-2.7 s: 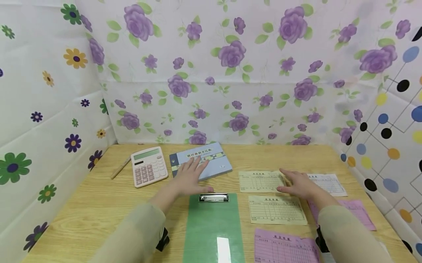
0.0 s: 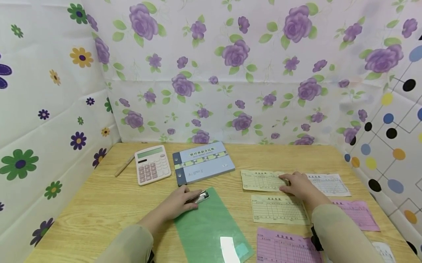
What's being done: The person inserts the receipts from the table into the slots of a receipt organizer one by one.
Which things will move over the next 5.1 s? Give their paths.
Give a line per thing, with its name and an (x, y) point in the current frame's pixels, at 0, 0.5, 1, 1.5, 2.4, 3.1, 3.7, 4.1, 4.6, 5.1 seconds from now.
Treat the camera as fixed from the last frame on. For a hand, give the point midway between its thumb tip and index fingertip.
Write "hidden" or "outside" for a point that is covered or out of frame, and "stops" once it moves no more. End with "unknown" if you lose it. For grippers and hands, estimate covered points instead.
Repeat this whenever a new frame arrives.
green clipboard: (212, 228) (212, 228) (212, 228) (213, 229) (211, 237) (213, 235) (213, 234) (213, 233) stops
yellow receipt: (264, 181) (265, 180) (268, 181) (266, 178) (223, 209) (201, 219) (198, 220) (196, 218) (195, 214) (195, 212)
right hand: (274, 181) (277, 178) (280, 174) (277, 171) (236, 191) (214, 202) (208, 203) (208, 203) (206, 201) (205, 198)

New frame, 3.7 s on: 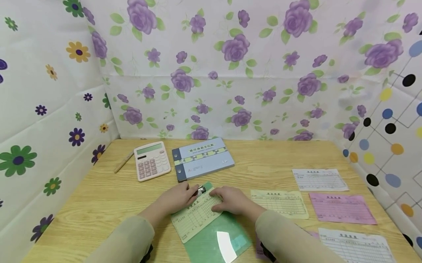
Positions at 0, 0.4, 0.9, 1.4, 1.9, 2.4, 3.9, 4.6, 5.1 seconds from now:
right hand: (208, 199) (208, 199) (206, 197) (205, 194) (232, 187) (272, 193) (289, 200) (292, 193) (291, 194)

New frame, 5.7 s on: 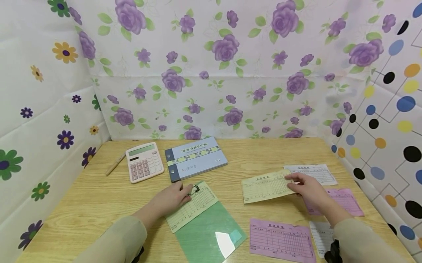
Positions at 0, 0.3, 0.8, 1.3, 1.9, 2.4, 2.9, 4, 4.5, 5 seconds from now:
green clipboard: (206, 224) (206, 224) (203, 230) (210, 240) (209, 229) (208, 230) (207, 227) stops
yellow receipt: (269, 186) (255, 186) (229, 201) (211, 211) (194, 213) (192, 211) (191, 208) stops
right hand: (280, 179) (268, 177) (240, 185) (222, 191) (207, 195) (203, 198) (202, 195) (222, 193) (248, 197) (268, 211)

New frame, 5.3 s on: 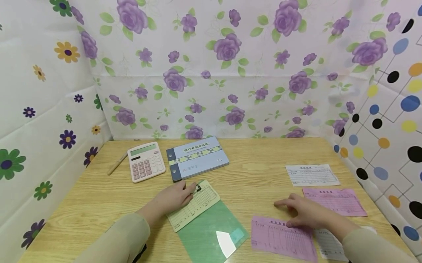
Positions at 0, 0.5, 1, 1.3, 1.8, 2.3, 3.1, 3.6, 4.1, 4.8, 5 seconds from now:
pink receipt: (283, 237) (277, 220) (274, 211) (275, 211) (273, 208) (272, 204) (270, 202) (269, 197) (271, 195) (256, 188) (248, 187)
right hand: (274, 211) (270, 197) (271, 190) (279, 197) (283, 204) (281, 202) (280, 197) (280, 188) (282, 188) (267, 175) (259, 175)

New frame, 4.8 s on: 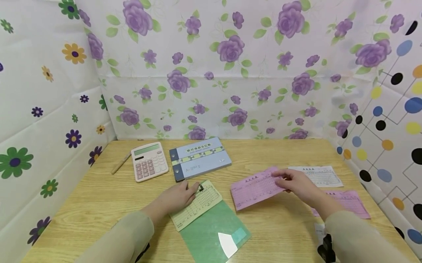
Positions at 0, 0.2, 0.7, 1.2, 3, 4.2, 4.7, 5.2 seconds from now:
green clipboard: (210, 224) (211, 223) (212, 233) (214, 233) (210, 227) (211, 223) stops
pink receipt: (258, 188) (250, 187) (225, 203) (208, 209) (194, 206) stops
white receipt: (320, 233) (320, 233) (320, 233) (320, 233) (320, 233) (320, 233) (320, 233) (343, 243)
right hand: (269, 176) (262, 176) (235, 185) (219, 190) (204, 191) (242, 188) (267, 195) (290, 211)

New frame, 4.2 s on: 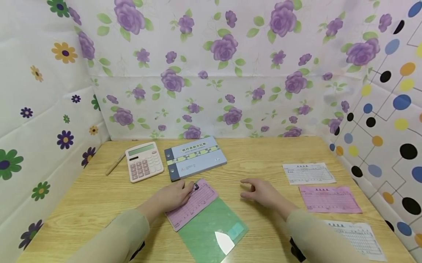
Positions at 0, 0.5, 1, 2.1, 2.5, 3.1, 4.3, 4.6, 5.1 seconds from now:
white receipt: (353, 238) (353, 238) (331, 235) (299, 225) (289, 222) (271, 218) (272, 207) (268, 206) (268, 207)
right hand: (237, 186) (262, 193) (285, 208) (264, 205) (255, 202) (242, 196) (278, 204) (276, 202) (276, 201)

